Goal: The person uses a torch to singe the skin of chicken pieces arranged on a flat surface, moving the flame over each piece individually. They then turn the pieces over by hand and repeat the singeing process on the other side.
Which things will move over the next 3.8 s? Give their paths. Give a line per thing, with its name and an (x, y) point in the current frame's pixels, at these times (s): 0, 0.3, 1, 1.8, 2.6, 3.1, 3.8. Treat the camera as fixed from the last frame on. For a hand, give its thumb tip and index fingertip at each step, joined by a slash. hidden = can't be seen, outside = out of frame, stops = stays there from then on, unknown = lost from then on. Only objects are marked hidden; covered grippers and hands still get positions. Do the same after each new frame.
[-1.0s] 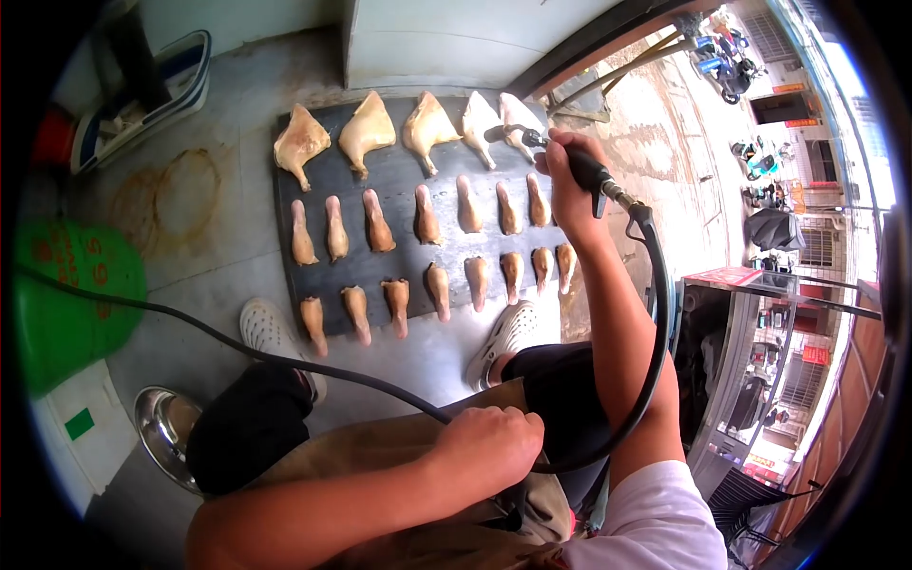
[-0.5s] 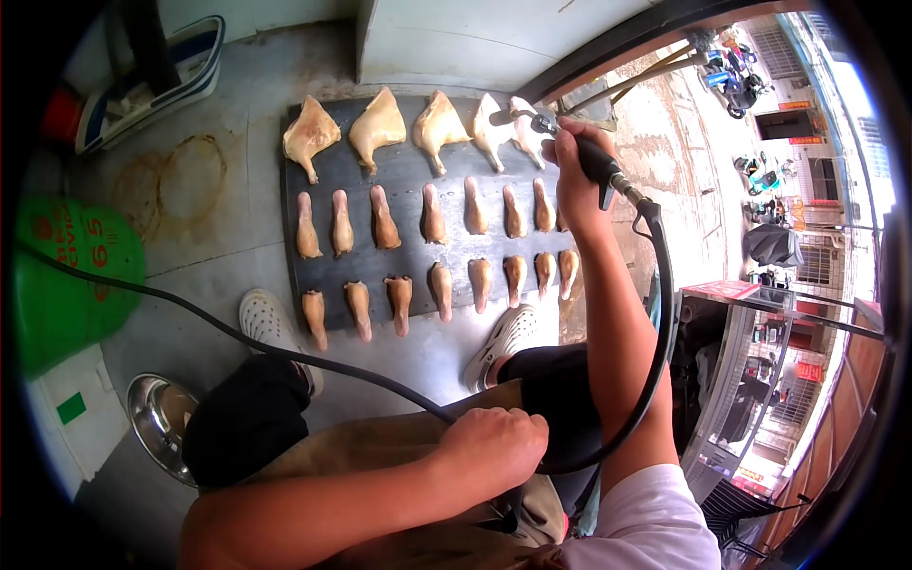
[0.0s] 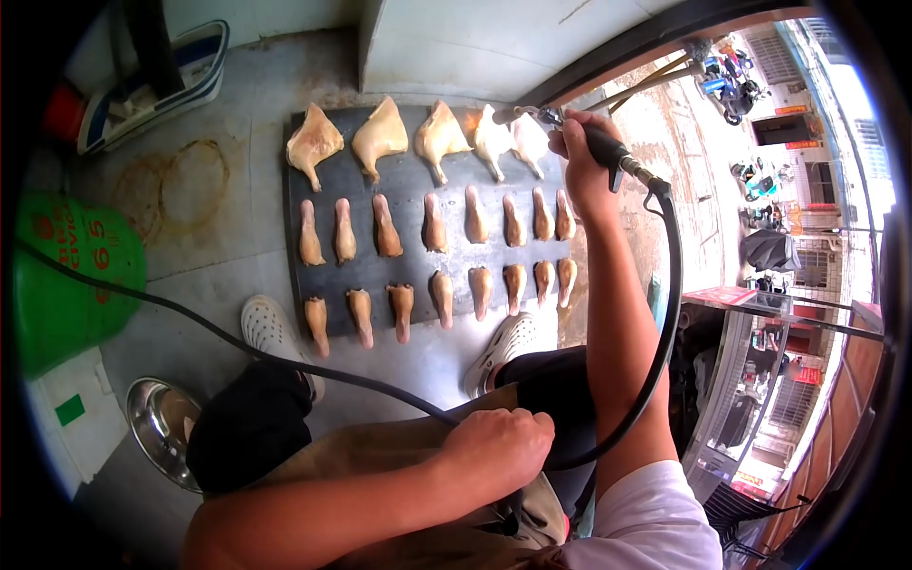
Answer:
gas torch with black handle: (598, 144) (595, 126) (609, 119) (627, 142) (640, 183) (642, 182) (639, 197)
pale chicken leg quarter: (530, 140) (530, 140) (530, 140) (530, 140) (563, 144) (575, 146) (620, 148)
black gas hose: (416, 402) (418, 392) (453, 363) (561, 324) (654, 192) (654, 192) (637, 242)
left hand: (547, 438)/(525, 439) (561, 421)/(535, 426) (568, 399)/(545, 405) (558, 363)/(534, 372) (548, 167)/(535, 174) (548, 170)/(535, 171) (515, 291)/(496, 299)
right hand: (567, 121)/(567, 118) (563, 107)/(562, 106) (582, 96)/(581, 96) (602, 122)/(600, 121) (634, 192)/(649, 186) (640, 194)/(650, 182) (631, 177)/(623, 173)

